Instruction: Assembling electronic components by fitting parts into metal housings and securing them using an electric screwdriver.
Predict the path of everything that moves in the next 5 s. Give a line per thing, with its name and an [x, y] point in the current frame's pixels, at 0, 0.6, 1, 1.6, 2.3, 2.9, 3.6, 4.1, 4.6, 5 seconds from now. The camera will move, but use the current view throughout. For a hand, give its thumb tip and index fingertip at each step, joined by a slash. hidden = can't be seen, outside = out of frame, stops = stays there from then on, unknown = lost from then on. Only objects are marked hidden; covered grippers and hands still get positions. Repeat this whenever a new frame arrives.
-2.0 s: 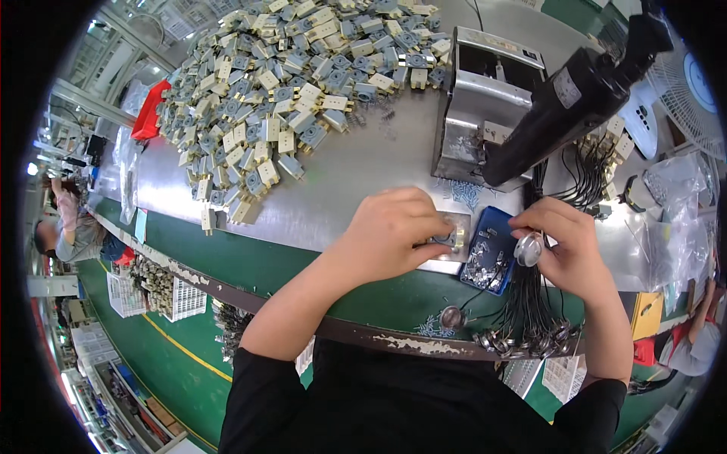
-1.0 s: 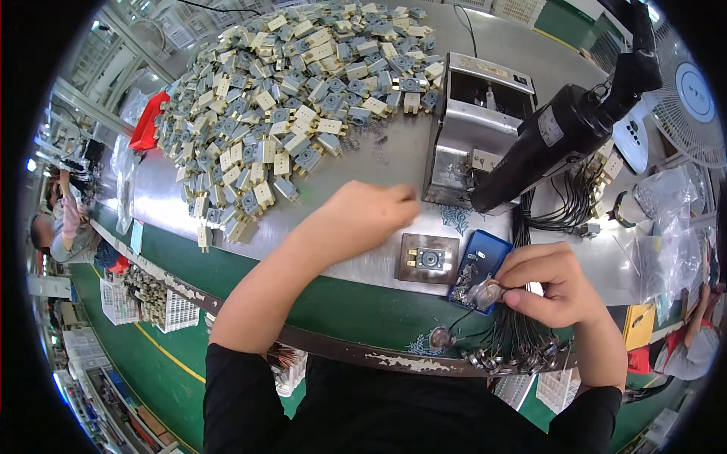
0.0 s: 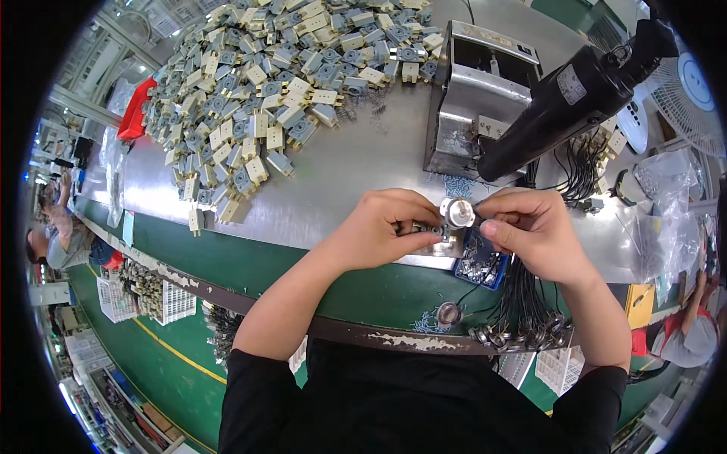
black electric screwdriver: [559, 108] [559, 108] [559, 108] [559, 108] [559, 108] [559, 108] [550, 118] [577, 75] [571, 71] [552, 126]
round metal capsule with black lead: [459, 213] [437, 220] [440, 227] [439, 221] [433, 223] [430, 224] [428, 224] [432, 220] [433, 217] [424, 227]
left hand: [433, 243]/[434, 224] [437, 235]/[440, 204] [442, 243]/[444, 215] [441, 235]/[442, 211] [432, 239]/[438, 215] [431, 240]/[432, 213] [429, 237]/[438, 215] [434, 234]/[443, 211] [436, 232]/[445, 208] [427, 238]/[435, 218]
right hand: [482, 227]/[472, 215] [469, 224]/[461, 212] [470, 235]/[460, 224] [479, 224]/[467, 212] [466, 215]/[454, 201] [449, 220]/[438, 197] [574, 127]/[499, 63] [641, 74]/[540, 32] [628, 64]/[525, 34] [621, 124]/[485, 70]

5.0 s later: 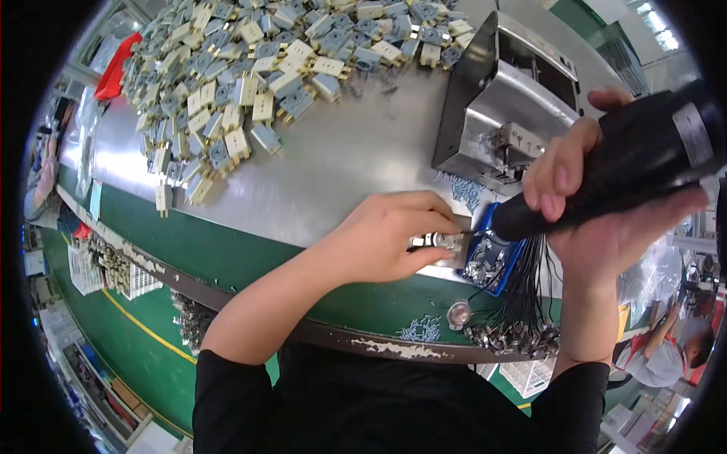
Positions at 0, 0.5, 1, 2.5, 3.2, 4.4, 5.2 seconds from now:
black electric screwdriver: [619, 161] [591, 196] [582, 242] [628, 107] [578, 182] [597, 217] [605, 129]
grey and cream thermostat body: [429, 242] [410, 251] [404, 258] [464, 229] [380, 265] [381, 267] [353, 396]
round metal capsule with black lead: [440, 239] [432, 245] [431, 247] [448, 233] [422, 251] [424, 251] [418, 324]
left hand: [441, 253]/[453, 230] [433, 260]/[444, 239] [434, 262]/[441, 240] [452, 251]/[466, 223] [424, 267]/[426, 242] [423, 268]/[431, 243] [418, 339]/[425, 320]
right hand: [713, 211]/[574, 77] [659, 273]/[526, 116] [612, 337]/[506, 185] unknown

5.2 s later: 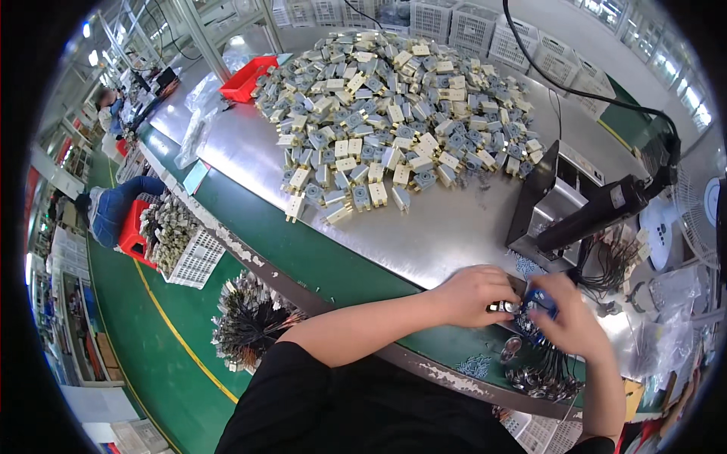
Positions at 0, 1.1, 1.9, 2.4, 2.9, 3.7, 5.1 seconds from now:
grey and cream thermostat body: [500, 306] [673, 228] [665, 229] hidden hidden hidden hidden
round metal capsule with black lead: [511, 347] hidden [506, 288] [494, 286] [510, 292] [504, 311] [518, 299]
left hand: [507, 319]/[515, 303] [567, 336]/[578, 316] [577, 290]/[591, 270] [551, 265]/[555, 250] [556, 267]/[561, 263] [548, 306]/[553, 280] [554, 272]/[559, 280]
right hand: [543, 309]/[545, 280] [659, 227]/[657, 234] [587, 295]/[585, 279] [566, 279]/[566, 272] [572, 276]/[574, 272] [570, 287]/[573, 285] [576, 288]/[567, 271]

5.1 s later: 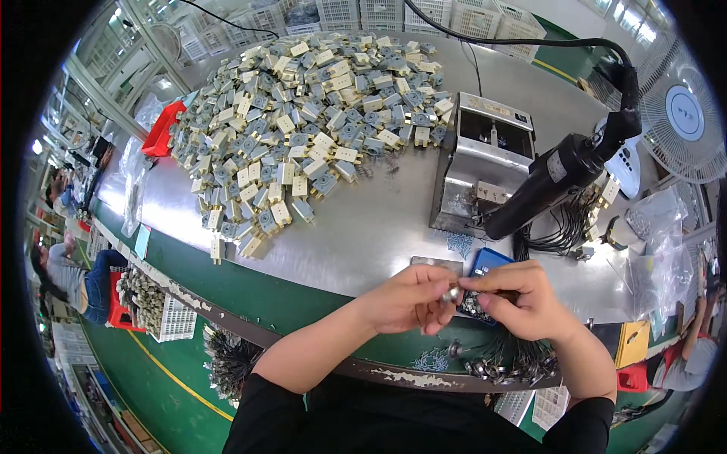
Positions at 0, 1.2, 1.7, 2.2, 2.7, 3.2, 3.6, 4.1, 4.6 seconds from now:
round metal capsule with black lead: [452, 295] [451, 287] [439, 317] [436, 316] [433, 308] [436, 307] [488, 283] [520, 271] [475, 284]
grey and cream thermostat body: [303, 210] [303, 210] [327, 235] [337, 241] [370, 253] [395, 260] [436, 276] stops
left hand: [445, 285]/[462, 289] [432, 282]/[439, 261] [307, 252]/[305, 229] [340, 252]/[340, 233] [374, 270]/[366, 229] [391, 279]/[393, 238] [434, 288]/[443, 263] [428, 266]/[435, 252] [393, 202]/[395, 195]
right hand: [482, 299]/[463, 281] [480, 301]/[465, 265] [494, 318]/[490, 306] [497, 305]/[494, 298] [494, 302]/[491, 293] [498, 299]/[496, 289] [510, 288]/[503, 274] [515, 280]/[516, 277] [506, 293]/[498, 290]

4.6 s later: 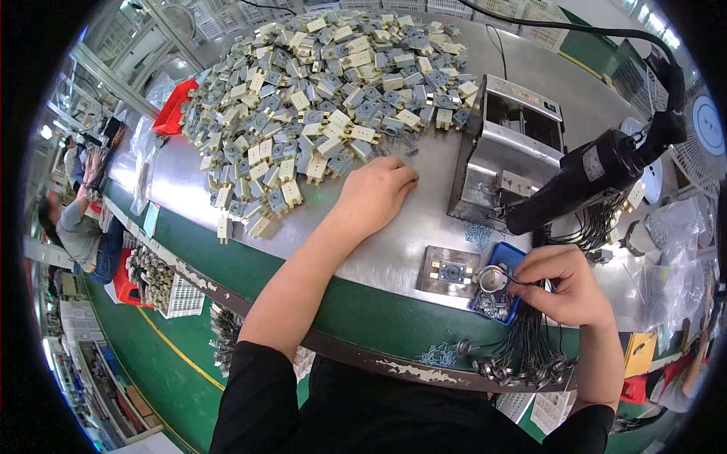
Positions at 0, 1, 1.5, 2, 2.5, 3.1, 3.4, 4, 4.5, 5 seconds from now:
round metal capsule with black lead: [492, 279] [457, 248] [444, 257] [504, 270] [464, 251] [457, 261] [459, 258] [450, 260] stops
grey and cream thermostat body: [451, 272] [451, 272] [451, 272] [448, 267] [456, 267] [447, 261] [450, 257] [441, 260] stops
left hand: [408, 185]/[410, 177] [434, 263]/[443, 242] [409, 230]/[417, 227] [446, 277]/[451, 263] [459, 272]/[467, 239] [458, 274]/[461, 252] [462, 271]/[464, 251] [448, 274]/[455, 253] [444, 278]/[446, 255] [447, 275]/[451, 254]
right hand: [525, 293]/[517, 288] [462, 264]/[461, 247] [463, 273]/[461, 255] [511, 285]/[506, 288] [494, 266]/[489, 256] [488, 264]/[482, 257] [488, 265]/[480, 256] [482, 256]/[474, 249] [466, 261]/[464, 236] [465, 256]/[462, 232]

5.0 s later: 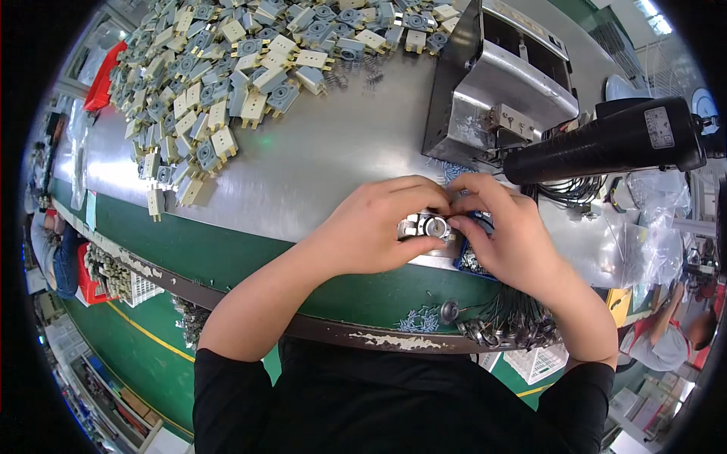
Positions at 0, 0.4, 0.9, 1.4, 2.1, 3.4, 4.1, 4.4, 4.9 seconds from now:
black electric screwdriver: [611, 141] [611, 141] [642, 84] [632, 85] [629, 90] [589, 148] [599, 174] [589, 206] [569, 220]
round metal capsule with black lead: [436, 227] [436, 224] [439, 220] [439, 218] hidden [424, 231] [423, 234] stops
grey and cream thermostat body: [423, 226] [425, 225] [429, 222] [429, 219] hidden [414, 234] [413, 236] stops
left hand: [434, 245]/[440, 216] [436, 242]/[452, 218] [443, 238]/[461, 213] [443, 236]/[460, 209] unknown
right hand: [459, 219]/[457, 186] [646, 223]/[666, 177] unknown

